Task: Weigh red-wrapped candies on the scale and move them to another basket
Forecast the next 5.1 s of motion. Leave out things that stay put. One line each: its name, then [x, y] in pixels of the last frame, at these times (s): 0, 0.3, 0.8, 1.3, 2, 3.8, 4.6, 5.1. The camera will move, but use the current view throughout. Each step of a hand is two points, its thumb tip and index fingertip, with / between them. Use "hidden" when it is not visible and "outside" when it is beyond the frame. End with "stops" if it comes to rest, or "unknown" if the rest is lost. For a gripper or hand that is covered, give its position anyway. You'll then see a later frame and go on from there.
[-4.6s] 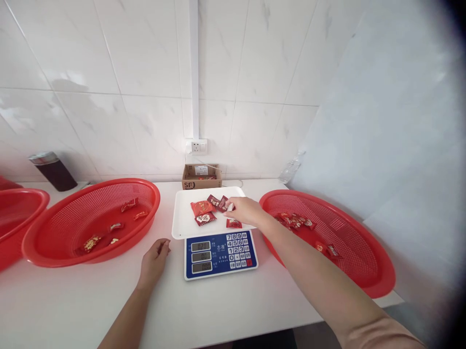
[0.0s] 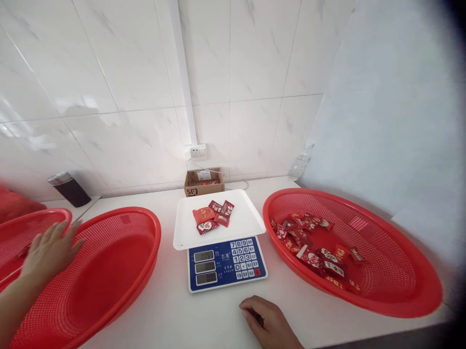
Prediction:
large orange-red candy packet: [203, 214] [203, 214] [207, 215] [176, 229] [124, 253] stops
bunch of dark red candies: [222, 209] [222, 209] [222, 209] [222, 209] [226, 206] [141, 252] stops
red and white KitKat candy: hidden hidden hidden hidden hidden [314, 232] [203, 212] [203, 212]
left hand: [89, 233]/[89, 211] [186, 224]/[183, 206] [211, 226]/[213, 204] [174, 216]/[185, 198] [238, 223]/[236, 207] unknown
right hand: [245, 310]/[239, 314] [245, 309]/[239, 314] [246, 312]/[240, 314] [246, 312]/[240, 315] [248, 314]/[241, 315] [319, 244]/[310, 236] [225, 214]/[222, 200] [299, 223]/[293, 217]

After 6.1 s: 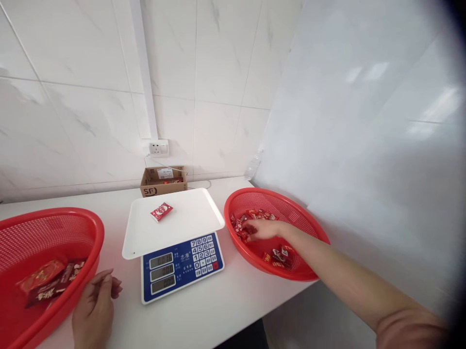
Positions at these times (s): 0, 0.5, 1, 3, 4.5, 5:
handful of red candies: [248, 230] [247, 225] [205, 205] [175, 223] stops
right hand: [251, 241]/[243, 232] [247, 232]/[242, 229] [205, 214]/[199, 210] [175, 201]/[175, 200] unknown

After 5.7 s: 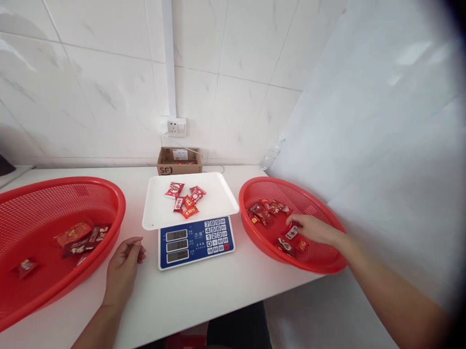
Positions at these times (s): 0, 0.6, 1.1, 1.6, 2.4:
small red candy: hidden [258, 218] [259, 210] [198, 186] [186, 196]
right hand: [299, 230]/[288, 229] [262, 222]/[259, 220] [259, 215]/[261, 217] [196, 190]/[195, 185] [296, 218]/[298, 211]

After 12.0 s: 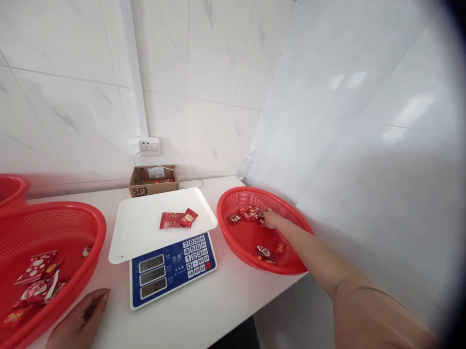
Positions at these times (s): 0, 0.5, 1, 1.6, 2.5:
red wrapped candy: hidden hidden hidden [244, 218] [177, 207]
right hand: [262, 227]/[260, 218] [264, 231]/[258, 221] [255, 217]/[253, 215] [247, 226]/[242, 219] [175, 213]/[175, 207]

